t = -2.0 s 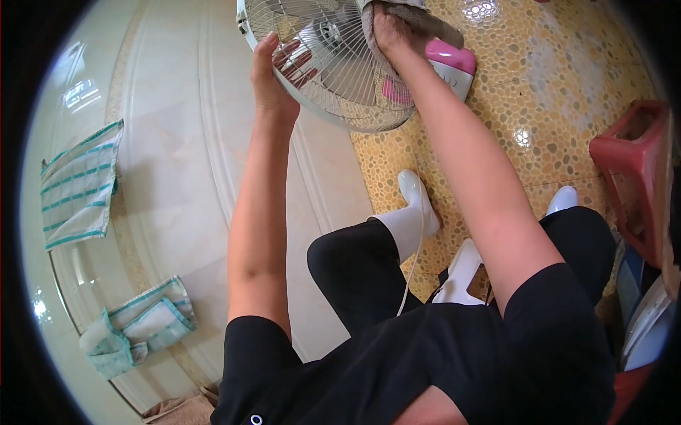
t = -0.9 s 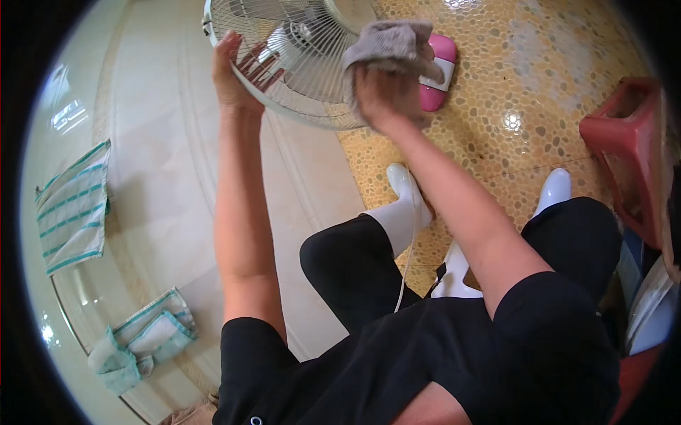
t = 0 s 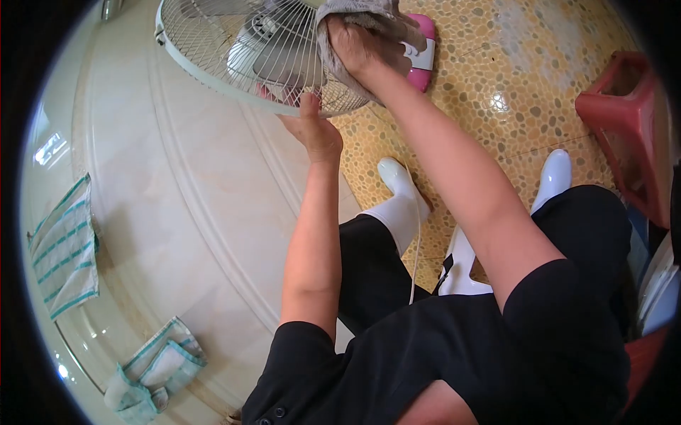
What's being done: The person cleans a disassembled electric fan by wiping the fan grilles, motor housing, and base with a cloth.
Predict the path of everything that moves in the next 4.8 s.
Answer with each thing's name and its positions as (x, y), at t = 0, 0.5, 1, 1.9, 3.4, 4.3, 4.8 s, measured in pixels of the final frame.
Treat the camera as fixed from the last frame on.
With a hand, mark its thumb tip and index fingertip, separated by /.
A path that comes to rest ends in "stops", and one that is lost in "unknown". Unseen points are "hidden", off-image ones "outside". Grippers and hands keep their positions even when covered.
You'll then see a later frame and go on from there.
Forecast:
grey cleaning cloth: (367, 27) (366, 19) (386, 106) (322, 16) (363, 55) outside (340, 12)
white electric fan with pink base: (279, 37) (278, 31) (279, 108) (292, 116) (297, 127) (286, 103) (283, 120)
left hand: (307, 93)/(261, 82) (257, 105)/(240, 85) (298, 225)/(272, 188) (178, 88)/(194, 83) (171, 98)/(195, 80) (176, 112)/(193, 81) unknown
right hand: (327, 18)/(328, 19) (349, 28)/(345, 18) (358, 151)/(359, 121) (290, 17)/(293, 21) (340, 20)/(335, 22) (304, 6)/(307, 8) unknown

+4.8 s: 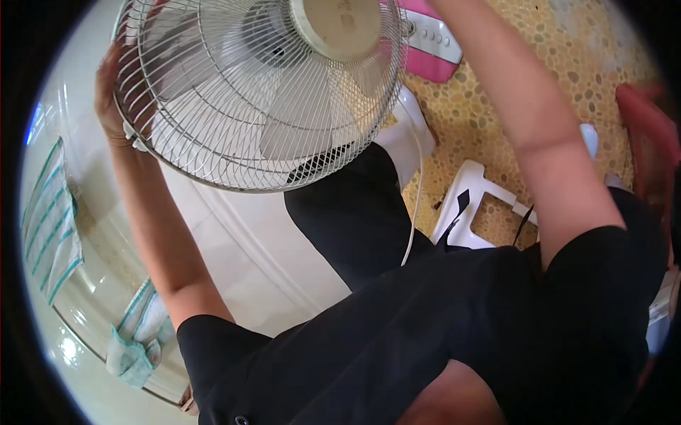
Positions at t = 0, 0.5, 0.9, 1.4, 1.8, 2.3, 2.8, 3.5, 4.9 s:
grey cleaning cloth: outside outside outside outside hidden outside outside outside (436, 31)
white electric fan with pink base: (267, 37) (264, 51) (264, 32) (270, 27) (258, 28) (265, 28) (269, 29) (268, 33) (273, 50)

